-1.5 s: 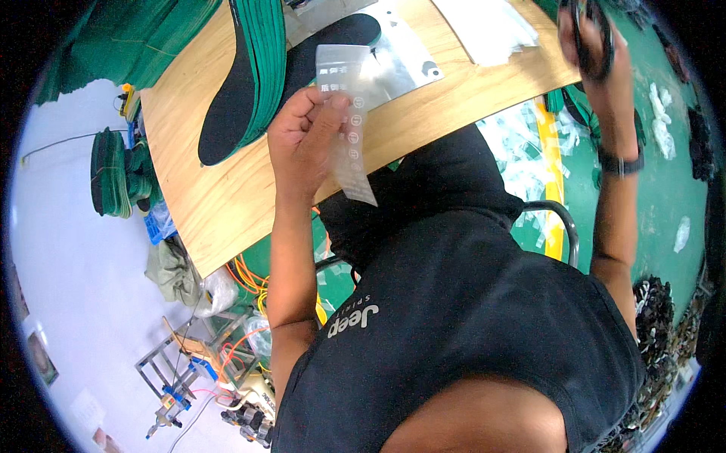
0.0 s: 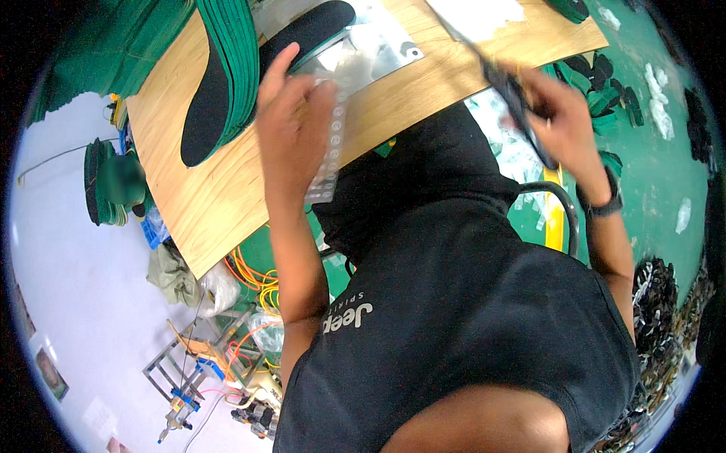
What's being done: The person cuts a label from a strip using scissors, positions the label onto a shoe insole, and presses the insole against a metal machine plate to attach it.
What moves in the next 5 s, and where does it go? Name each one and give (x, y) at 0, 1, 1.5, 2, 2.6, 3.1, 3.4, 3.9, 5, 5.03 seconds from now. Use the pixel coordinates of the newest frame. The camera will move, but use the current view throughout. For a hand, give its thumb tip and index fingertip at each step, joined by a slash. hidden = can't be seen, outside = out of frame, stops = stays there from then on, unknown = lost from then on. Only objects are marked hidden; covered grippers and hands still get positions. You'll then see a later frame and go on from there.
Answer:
black scissors: (505, 85) outside stops
clear printed label strip: (329, 142) (373, 99) (363, 58) (366, 67) (367, 67) (373, 73) (367, 75) (370, 67) (407, 14) (407, 14)
stack of green and black insoles: (227, 79) (227, 79) (240, 57) (236, 61) (236, 60) (240, 61) (240, 62) (241, 63) (248, 108) (243, 121)
left hand: (333, 90)/(326, 86) (250, 75)/(195, 55) (269, 60)/(226, 23) (259, 63)/(225, 24) (259, 61)/(230, 29) (260, 62)/(229, 31) (261, 61)/(229, 31) (262, 62)/(231, 31) (237, 149)/(221, 117) (239, 155)/(223, 123)
right hand: (503, 113)/(502, 69) (375, 76)/(386, 91) (361, 33)/(374, 49) (362, 40)/(383, 57) (363, 42)/(380, 60) (363, 42)/(383, 60) (359, 37)/(379, 57) (363, 42)/(377, 59) outside outside

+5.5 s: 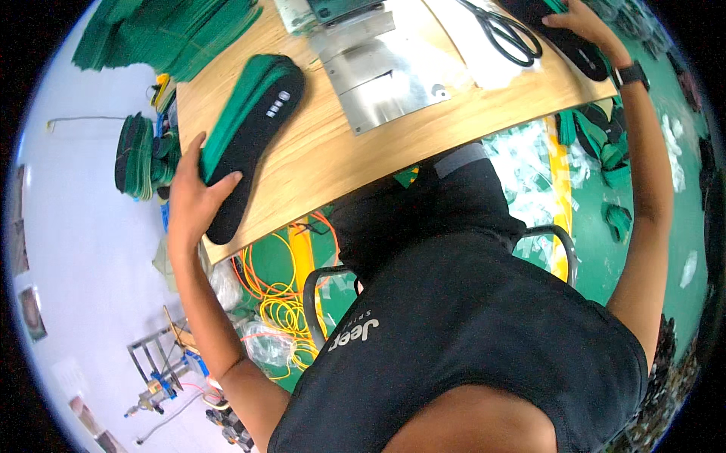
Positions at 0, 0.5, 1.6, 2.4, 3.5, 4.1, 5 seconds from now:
stack of green and black insoles: (250, 136) (243, 154) (234, 156) (210, 267) (536, 19) (543, 49) (550, 93)
stack of green and black insoles: (558, 32) (467, 171) (229, 189) (240, 304) (617, 114) (672, 157) (618, 144)
yellow rubber band: hidden hidden hidden (210, 213) (559, 105) (537, 71) (534, 107)
left hand: (232, 176)/(202, 139) (204, 179)/(191, 146) (238, 215)/(167, 179) (195, 204)/(195, 177) (479, 171)/(489, 164) (531, 145)/(462, 14) (559, 130)/(514, 50)
right hand: (538, 21)/(550, 18) outside (270, 177)/(217, 134) (295, 290)/(196, 241) (518, 94)/(558, 16) (598, 72)/(586, 14) (580, 134)/(569, 92)

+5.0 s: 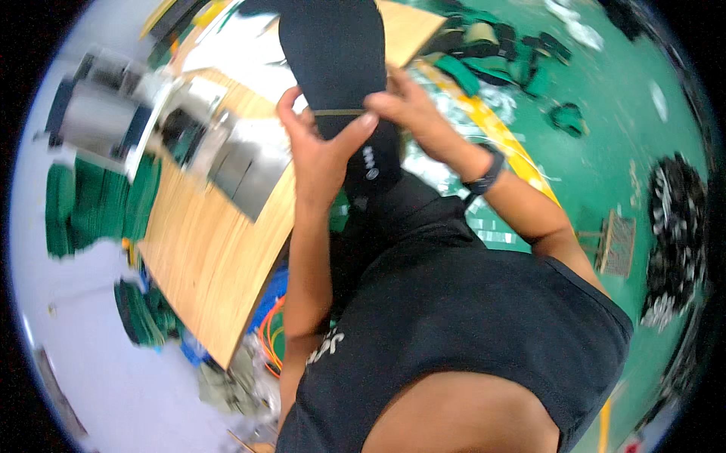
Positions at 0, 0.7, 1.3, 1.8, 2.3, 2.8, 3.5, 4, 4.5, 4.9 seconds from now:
stack of green and black insoles: (340, 88) (523, 117) hidden hidden hidden hidden hidden hidden hidden hidden
stack of green and black insoles: (343, 93) (527, 112) hidden hidden hidden hidden hidden hidden hidden hidden
yellow rubber band: (337, 112) (533, 99) hidden hidden hidden hidden hidden hidden hidden hidden
stack of green and black insoles: hidden hidden (133, 313) (133, 313) (133, 313) (132, 314) (185, 262) (202, 256) (205, 247) (176, 232)
banded stack of green and beige insoles: hidden hidden (149, 314) (149, 314) (149, 314) (150, 315) (174, 286) (186, 281) (192, 291) (168, 260)
left hand: (361, 113)/(297, 82) (328, 194)/(334, 188) (587, 376)/(597, 355) (300, 384)/(309, 350) (147, 348)/(162, 360) (143, 333)/(150, 331) (183, 315)/(169, 307) (192, 271)/(175, 265) (194, 276)/(169, 271) (159, 257)/(147, 246)
right hand: (375, 99)/(373, 64) (544, 94)/(532, 92) (565, 38)/(562, 40) (396, 2)/outside (282, 236)/(266, 228) (268, 242)/(266, 242) (179, 265)/(177, 239) (202, 279)/(187, 244) (204, 256)/(193, 236) (201, 240)/(189, 222)

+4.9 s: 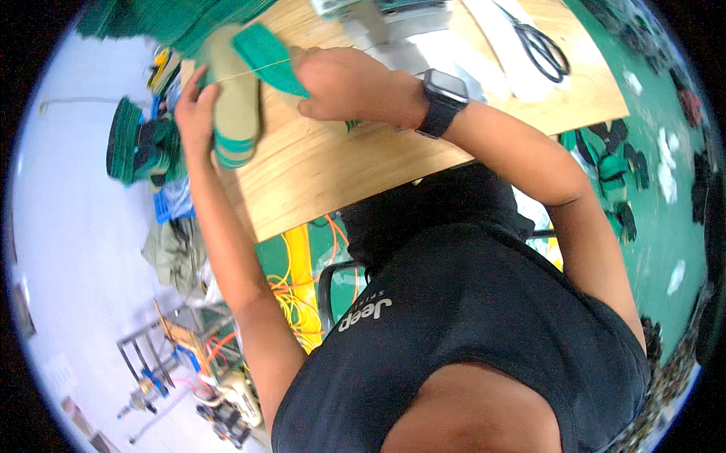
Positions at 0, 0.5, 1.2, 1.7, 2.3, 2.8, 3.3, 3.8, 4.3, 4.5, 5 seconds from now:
clear printed label strip: (482, 66) (482, 66) (482, 66) (463, 60) (534, 51) stops
stack of green and black insoles: (284, 70) (362, 116) (358, 141) (389, 148) (415, 128) (388, 109) (395, 115) (386, 106) (384, 107) (380, 103) (381, 100)
banded stack of green and beige insoles: (233, 96) (230, 72) stops
left hand: (218, 86)/(208, 67) (317, 148)/(343, 80) (336, 185)/(334, 107) (326, 180)/(326, 130) (358, 159)/(366, 98) (338, 144)/(310, 84) (323, 143)/(304, 99) (247, 111)/(265, 89) (317, 171)/(288, 105) (317, 167)/(295, 107) (317, 166)/(277, 93)
right hand: (308, 101)/(306, 71) (383, 140)/(375, 90) (390, 173)/(359, 122) (475, 79)/(471, 66) (464, 142)/(453, 65) (451, 118)/(438, 60) (455, 113)/(449, 59) (479, 49)/(458, 49) (464, 114)/(462, 61) (463, 115)/(465, 63) (468, 118)/(474, 63)

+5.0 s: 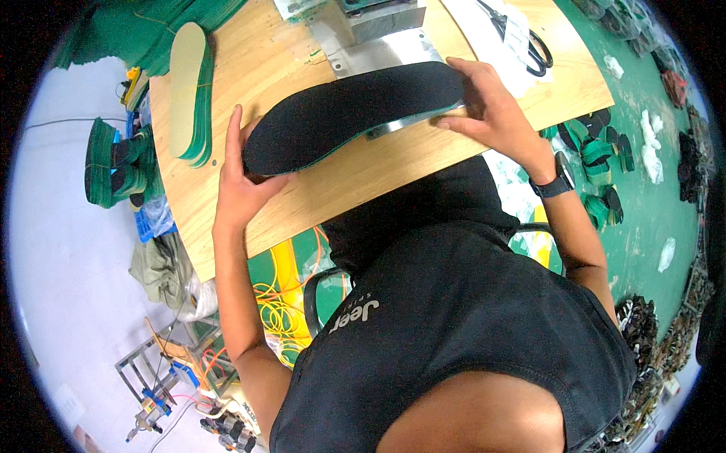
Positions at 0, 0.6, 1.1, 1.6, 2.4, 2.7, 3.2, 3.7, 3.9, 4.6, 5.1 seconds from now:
clear printed label strip: (515, 39) (515, 39) (515, 39) (515, 39) (509, 69) (413, 137) (380, 132) (412, 98) (410, 85) (413, 90) (414, 92)
stack of green and black insoles: (349, 109) (334, 87) (325, 80) (321, 79) (321, 79) (321, 79) (321, 79) (326, 69) stops
left hand: (290, 178)/(243, 106) (276, 142)/(230, 85) (269, 137)/(224, 85) (261, 167)/(207, 115) (385, 85)/(408, 83) (385, 100)/(393, 101) (327, 89)/(337, 83) (339, 87)/(321, 45) (343, 84)/(320, 44) (341, 84)/(316, 43) (337, 81)/(325, 41)
right hand: (446, 118)/(451, 60) (417, 76)/(415, 30) (414, 55)/(415, 28) (443, 66)/(449, 31) (498, 63)/(504, 52) (436, 136)/(445, 112) (384, 118)/(391, 136) (408, 67)/(402, 79) (407, 56)/(401, 68) (410, 60)/(404, 72) (411, 58)/(407, 75)

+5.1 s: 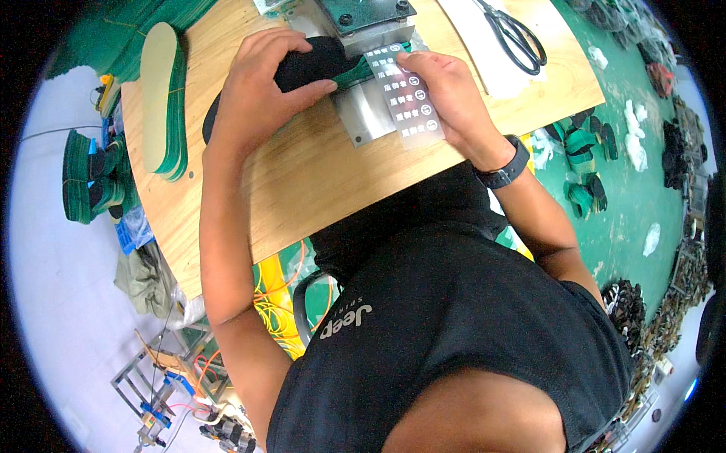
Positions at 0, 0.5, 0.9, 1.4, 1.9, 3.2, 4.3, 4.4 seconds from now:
clear printed label strip: (405, 94) (461, 78) (404, 83) (402, 88) (390, 83) (394, 87) (441, 56) (418, 61)
left hand: (320, 82)/(308, 38) (296, 69)/(286, 65) (258, 64)/(262, 65) (272, 68)/(274, 63) (329, 83)/(303, 29) (301, 56)/(288, 48) (256, 62)/(256, 47) (251, 62)/(252, 45)
right hand: (401, 57)/(397, 75) (474, 44)/(461, 54) (403, 54)/(401, 71) (396, 56)/(394, 73) (398, 60)/(397, 82) (392, 59)/(394, 83) (443, 41)/(425, 55) (429, 42)/(417, 61)

